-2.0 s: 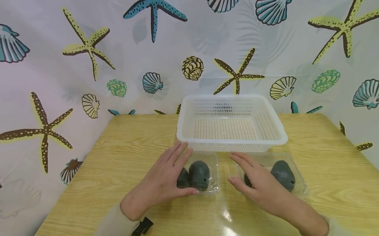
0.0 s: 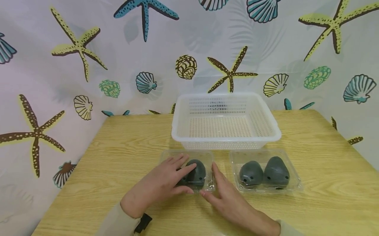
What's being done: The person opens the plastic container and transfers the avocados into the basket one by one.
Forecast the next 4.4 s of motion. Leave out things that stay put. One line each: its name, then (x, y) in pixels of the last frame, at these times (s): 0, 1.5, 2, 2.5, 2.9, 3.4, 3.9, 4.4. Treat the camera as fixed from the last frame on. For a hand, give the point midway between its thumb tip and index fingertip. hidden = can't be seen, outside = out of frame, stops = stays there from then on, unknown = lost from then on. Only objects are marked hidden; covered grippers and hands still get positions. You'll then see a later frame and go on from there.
left hand: (195, 175) (195, 157) (191, 145) (186, 140) (177, 143) (169, 136) (158, 144) (160, 143)
right hand: (207, 172) (207, 173) (207, 173) (207, 173) (207, 174) (207, 177) (207, 181) (207, 183)

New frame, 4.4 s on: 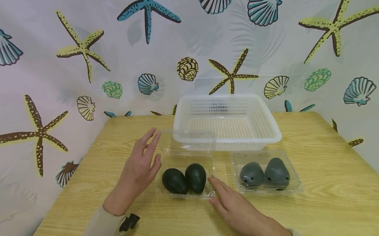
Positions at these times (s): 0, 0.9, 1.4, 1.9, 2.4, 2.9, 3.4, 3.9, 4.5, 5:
dark green avocado: (195, 178) (195, 178) (195, 178) (195, 178) (194, 176) (193, 176) (194, 174) (200, 171) (216, 165) (230, 158)
left hand: (162, 143) (162, 151) (169, 154) (178, 169) (175, 172) stops
right hand: (208, 183) (208, 179) (206, 179) (195, 173) (189, 176) (189, 172) (190, 170) (196, 165) (211, 160) (223, 153)

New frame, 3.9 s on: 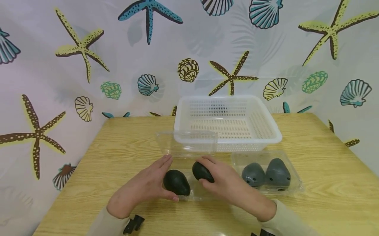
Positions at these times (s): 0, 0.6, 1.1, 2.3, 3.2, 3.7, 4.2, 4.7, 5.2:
dark green avocado: (203, 172) (220, 166) (233, 159) (235, 129) (228, 131) (228, 133) (228, 136) (228, 139) (228, 139)
right hand: (198, 167) (213, 161) (226, 154) (230, 124) (223, 128) (223, 131) (224, 130) (227, 126) (230, 125)

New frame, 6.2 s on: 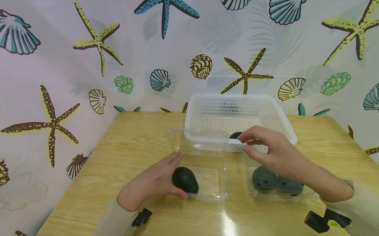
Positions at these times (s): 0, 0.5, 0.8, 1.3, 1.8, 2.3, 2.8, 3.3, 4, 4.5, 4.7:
dark green avocado: (185, 180) (185, 180) (185, 180) (185, 180) (185, 180) (186, 179) (187, 177) (190, 176) (191, 175) (200, 170) (203, 170)
right hand: (239, 144) (221, 160) (210, 166) (195, 173) (186, 175) (188, 175) (185, 175) (186, 172) (184, 173) (191, 169) (194, 168)

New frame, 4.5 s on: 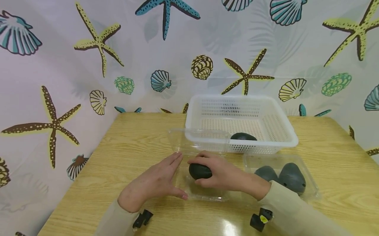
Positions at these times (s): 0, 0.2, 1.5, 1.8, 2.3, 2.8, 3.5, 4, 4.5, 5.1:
dark green avocado: (201, 170) (204, 170) (239, 161) (244, 159) (256, 150) (262, 141) (268, 128) (268, 129) (266, 132) (265, 136)
right hand: (192, 169) (195, 169) (226, 160) (232, 158) (243, 147) (250, 138) (257, 125) (257, 124) (256, 128) (255, 134)

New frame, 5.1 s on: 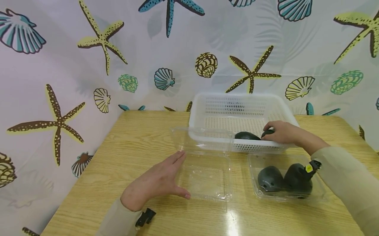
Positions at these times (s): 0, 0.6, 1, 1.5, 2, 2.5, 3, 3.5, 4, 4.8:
clear plastic clamshell container: (204, 166) (204, 166) (204, 166) (204, 166) (204, 166) (204, 166) (204, 166) (203, 166) (203, 167) (192, 166)
right hand: (261, 134) (260, 131) (263, 127) (257, 133) (249, 146) (234, 160) (216, 175) (213, 177) (214, 177) (204, 176)

